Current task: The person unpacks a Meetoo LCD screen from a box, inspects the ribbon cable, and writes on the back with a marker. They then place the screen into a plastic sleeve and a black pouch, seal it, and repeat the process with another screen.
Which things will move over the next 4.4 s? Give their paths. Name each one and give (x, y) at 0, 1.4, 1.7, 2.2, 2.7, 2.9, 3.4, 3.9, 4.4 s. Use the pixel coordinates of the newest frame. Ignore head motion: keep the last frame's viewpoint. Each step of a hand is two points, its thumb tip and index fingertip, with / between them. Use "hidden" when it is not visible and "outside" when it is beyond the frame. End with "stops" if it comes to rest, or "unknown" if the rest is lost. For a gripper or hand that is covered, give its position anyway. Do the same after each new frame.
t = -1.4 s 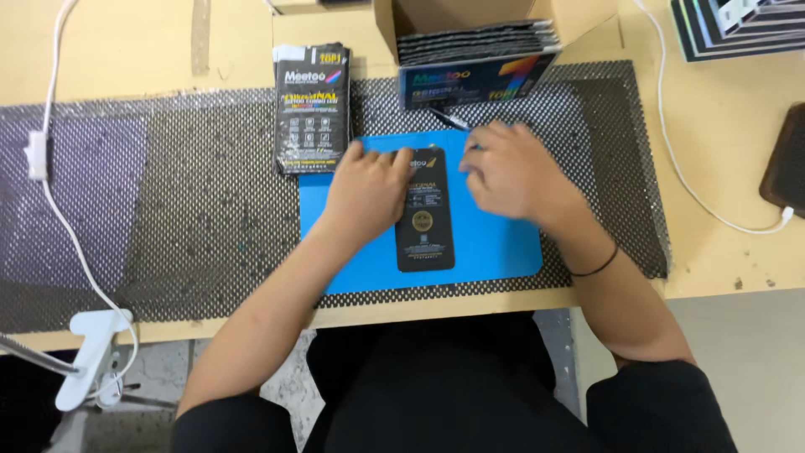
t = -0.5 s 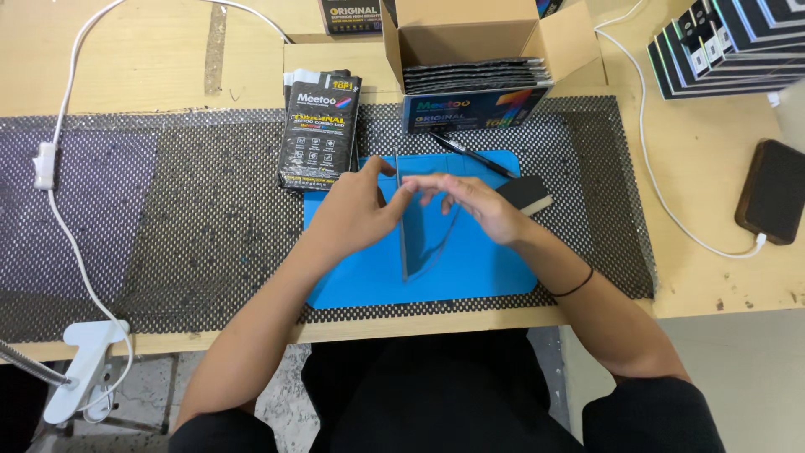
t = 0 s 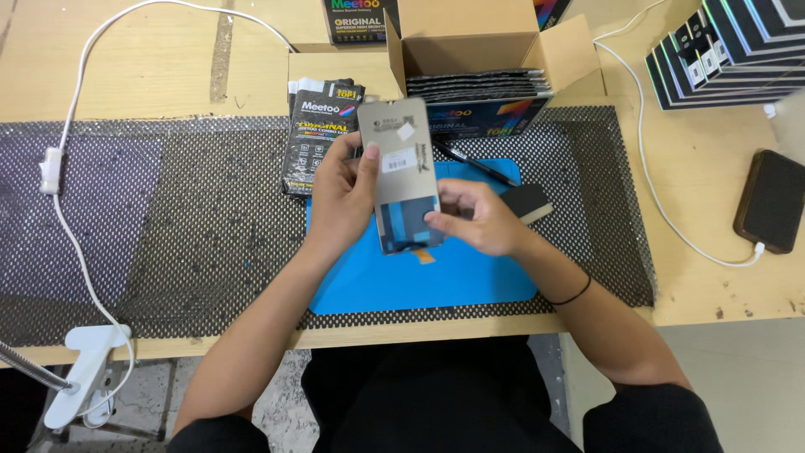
Meetoo LCD screen: (401, 176) (463, 127) (457, 128) (461, 121) (549, 72) (561, 66) (540, 80) (531, 83) (443, 176)
left hand: (373, 147)/(383, 139) (437, 223)/(468, 229) (450, 228)/(464, 220) (457, 225)/(464, 213) (468, 249)/(484, 211) (469, 253)/(479, 218) (483, 294)/(489, 282) (481, 309)/(486, 286) (384, 182)/(381, 166)
right hand: (422, 222)/(408, 203) (481, 172)/(465, 153) (475, 178)/(461, 158) (473, 178)/(463, 156) (553, 125)/(542, 112) (562, 118)/(550, 105) (546, 117)/(536, 101) (546, 126)/(532, 109) (466, 212)/(456, 201)

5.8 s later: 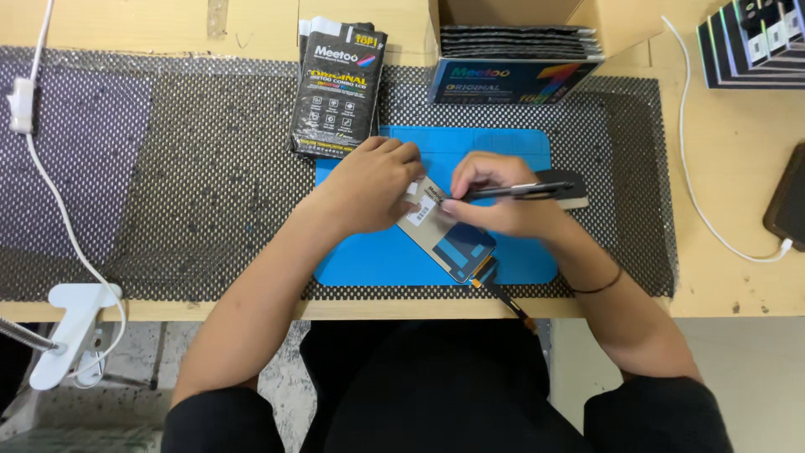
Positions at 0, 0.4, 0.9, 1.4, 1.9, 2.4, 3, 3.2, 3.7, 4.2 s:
black marker pen: (509, 191) (489, 185) (491, 186) (490, 187) (492, 188) (494, 186) (511, 163) (495, 142) (532, 148) (532, 148)
left hand: (410, 210)/(414, 179) (406, 217)/(417, 184) (407, 217)/(419, 185) (407, 217)/(419, 184) (407, 218)/(418, 183) (408, 216)/(419, 183) (408, 234)/(416, 179) (406, 237)/(409, 183) (415, 163)/(409, 103) (374, 111)/(302, 40)
right hand: (446, 206)/(458, 197) (426, 184)/(445, 195) (431, 186)/(449, 199) (433, 186)/(450, 200) (435, 184)/(451, 197) (437, 182)/(453, 196) (458, 175)/(471, 180) (495, 166)/(507, 144) (443, 214)/(447, 185) (431, 229)/(443, 173)

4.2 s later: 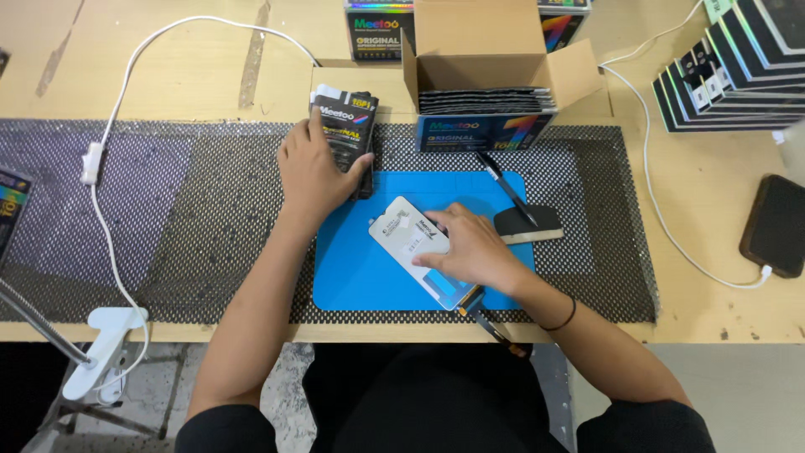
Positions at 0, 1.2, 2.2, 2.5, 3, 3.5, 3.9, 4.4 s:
Meetoo LCD screen: (424, 252) (565, 112) hidden hidden hidden hidden hidden hidden
black Meetoo pouch: (342, 138) (443, 170) (448, 171) (468, 157) (507, 95) hidden hidden hidden
black Meetoo pouch: hidden (347, 141) (347, 141) (347, 141) (347, 141) (347, 141) (347, 141) (329, 108)
left hand: (371, 163)/(313, 110) (437, 208)/(433, 151) (452, 213)/(416, 141) (438, 175)/(442, 160) (483, 105)/(491, 80) (461, 150)/(474, 128) (383, 166)/(331, 117) (345, 152)/(307, 87)
right hand: (420, 260)/(431, 213) (580, 121)/(674, 88) (472, 179)/(486, 136) (518, 161)/(538, 124) (457, 232)/(427, 232) (427, 258)/(413, 254) (422, 258)/(387, 249) (443, 217)/(431, 196)

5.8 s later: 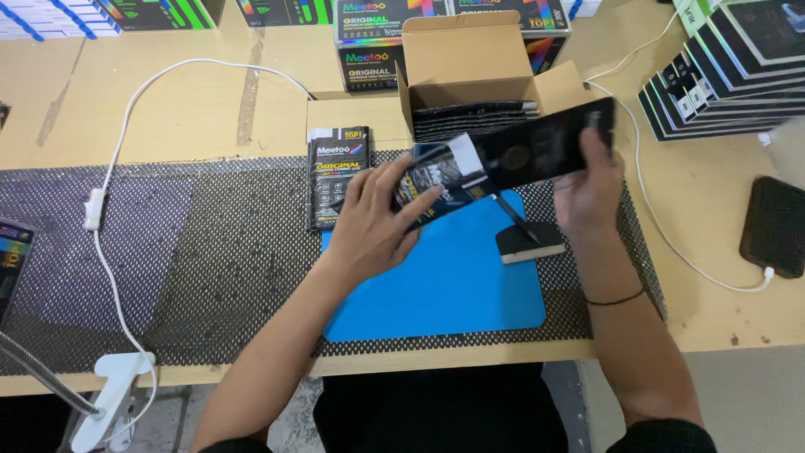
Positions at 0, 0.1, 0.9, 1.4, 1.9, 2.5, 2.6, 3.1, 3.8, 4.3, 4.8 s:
Meetoo LCD screen: (535, 151) (582, 131) (471, 225) (489, 206) (485, 206) (436, 168) (420, 158) (400, 141) (419, 142) (433, 148) (432, 147)
black Meetoo pouch: (434, 182) (412, 168) (338, 173) stops
clear printed protective film: (535, 151) (582, 131) (471, 225) (489, 206) (485, 206) (439, 189) (431, 197) (481, 194) (485, 201) (485, 206) (478, 210)
left hand: (422, 222)/(441, 188) (413, 209)/(409, 169) (381, 180)/(382, 149) (478, 275)/(484, 242) (477, 267)/(475, 238) (447, 231)/(436, 207) (439, 224)/(422, 199) (427, 212)/(400, 174) (428, 227)/(399, 174) (437, 230)/(414, 176) (437, 232)/(414, 176)
right hand: (590, 128)/(577, 118) (642, 119)/(613, 104) (479, 184)/(471, 184) (507, 154)/(496, 183) (527, 150)/(520, 141) (459, 216)/(460, 214) (461, 226)/(464, 221) (556, 170)/(553, 170) (558, 153)/(552, 153) (548, 157)/(542, 155) (537, 164)/(538, 162)

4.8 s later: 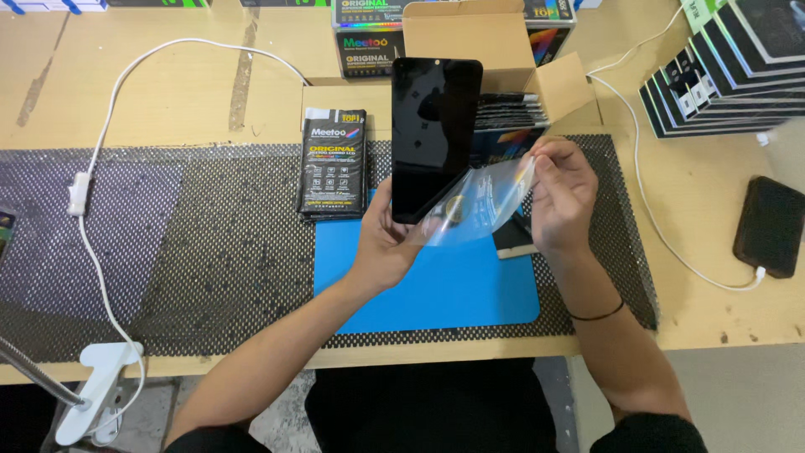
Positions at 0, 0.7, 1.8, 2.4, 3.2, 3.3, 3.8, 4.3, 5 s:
Meetoo LCD screen: (433, 138) (424, 130) (476, 189) (456, 161) (431, 145) (427, 141) (417, 133) (413, 122) (474, 242)
clear printed protective film: (478, 204) (453, 204) (479, 189) (454, 189) (492, 202) (477, 208) (394, 274) (408, 240) (484, 208)
left hand: (436, 226)/(413, 168) (429, 218)/(405, 166) (455, 242)/(466, 203) (444, 226)/(436, 188) (438, 220)/(412, 166) (434, 222)/(408, 172) (414, 223)/(398, 172) (416, 210)/(396, 169) (431, 232)/(460, 215)
right hand: (540, 158)/(541, 156) (402, 323)/(405, 337) (536, 146)/(534, 133) (482, 214)/(490, 218) (577, 170)/(582, 178) (555, 183)/(557, 190) (382, 344)/(387, 345) (423, 309)/(426, 303) (530, 158)/(527, 160)

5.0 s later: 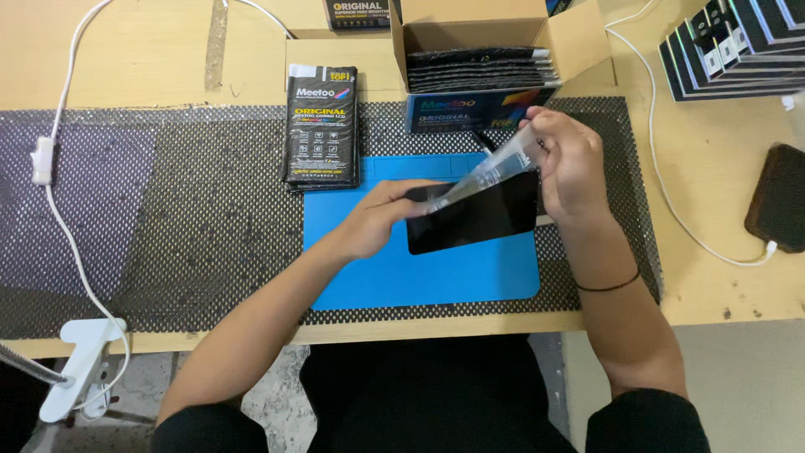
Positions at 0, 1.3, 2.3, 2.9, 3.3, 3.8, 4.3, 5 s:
Meetoo LCD screen: (473, 214) (487, 163) (480, 139) (447, 110) (455, 117) (476, 136) (469, 169) (440, 228)
clear printed protective film: (484, 176) (492, 160) (487, 138) (447, 110) (455, 117) (476, 136) (469, 169) (440, 228)
left hand: (426, 202)/(458, 184) (423, 174)/(443, 182) (420, 169)/(446, 161) (395, 157)/(419, 144) (413, 173)/(434, 153) (434, 189)/(456, 170) (456, 210)/(461, 201) (437, 172)/(435, 150)
right hand: (536, 120)/(533, 123) (568, 117)/(571, 119) (575, 92)/(567, 96) (436, 199)/(418, 188) (510, 127)/(536, 84) (512, 125)/(502, 108) (501, 146)/(489, 135) (475, 210)/(479, 189)

